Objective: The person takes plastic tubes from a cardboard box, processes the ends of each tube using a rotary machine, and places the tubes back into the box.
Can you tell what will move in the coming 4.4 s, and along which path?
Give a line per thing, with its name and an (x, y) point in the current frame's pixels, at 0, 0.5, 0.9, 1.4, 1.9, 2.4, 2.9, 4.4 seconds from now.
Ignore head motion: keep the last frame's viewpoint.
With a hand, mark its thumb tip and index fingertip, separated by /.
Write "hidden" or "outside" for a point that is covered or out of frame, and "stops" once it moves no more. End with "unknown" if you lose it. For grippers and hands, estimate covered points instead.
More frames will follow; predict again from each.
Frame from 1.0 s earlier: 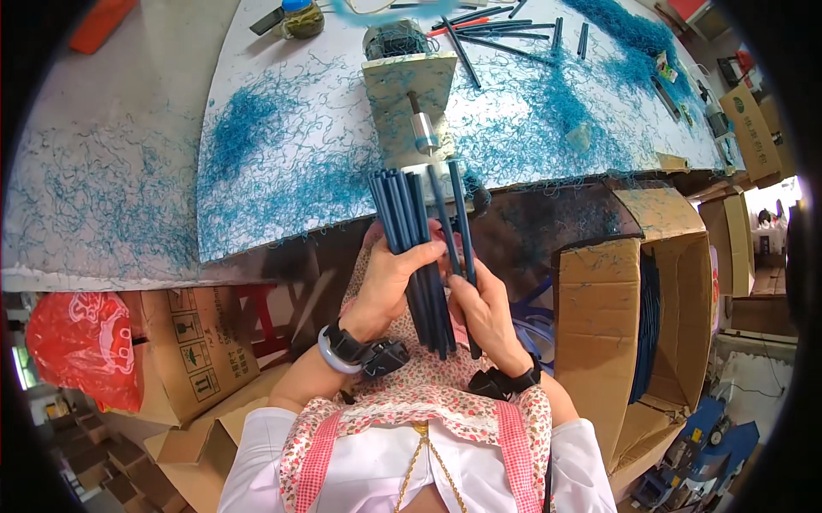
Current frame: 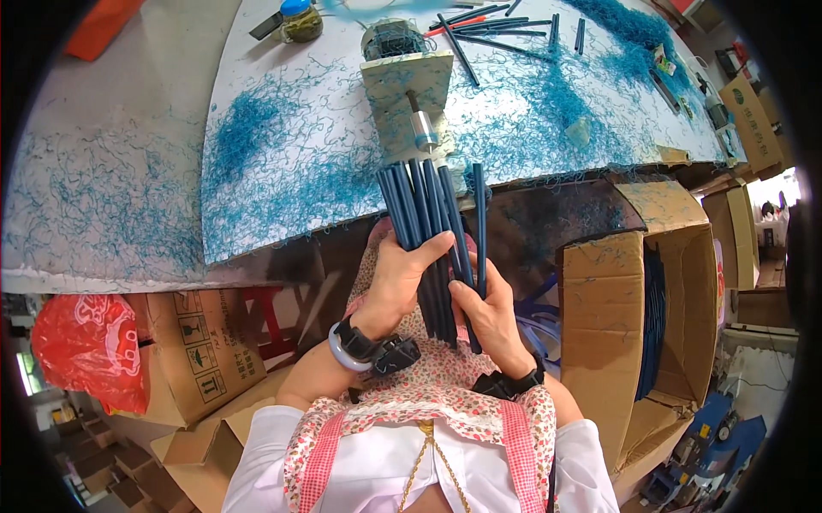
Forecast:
bundle of dark blue plastic tubes: (424, 246) (414, 277) (409, 249) (418, 254) (415, 251) (416, 248) (421, 256) (433, 230)
bundle of dark blue plastic tubes: (479, 256) (475, 258) (483, 242) (481, 232) (474, 233) (484, 234) stops
left hand: (447, 239)/(449, 227) (436, 271)/(438, 252) (433, 244)/(431, 233) (436, 241)/(438, 232) (435, 241)/(434, 235) (440, 234)/(442, 223) (443, 240)/(449, 231) (454, 212)/(455, 215)
right hand: (456, 278)/(452, 254) (461, 275)/(458, 263) (460, 275)/(453, 254) (459, 261)/(456, 236) (452, 264)/(448, 252) (454, 269)/(455, 234) (454, 270)/(454, 240) (457, 277)/(457, 271)

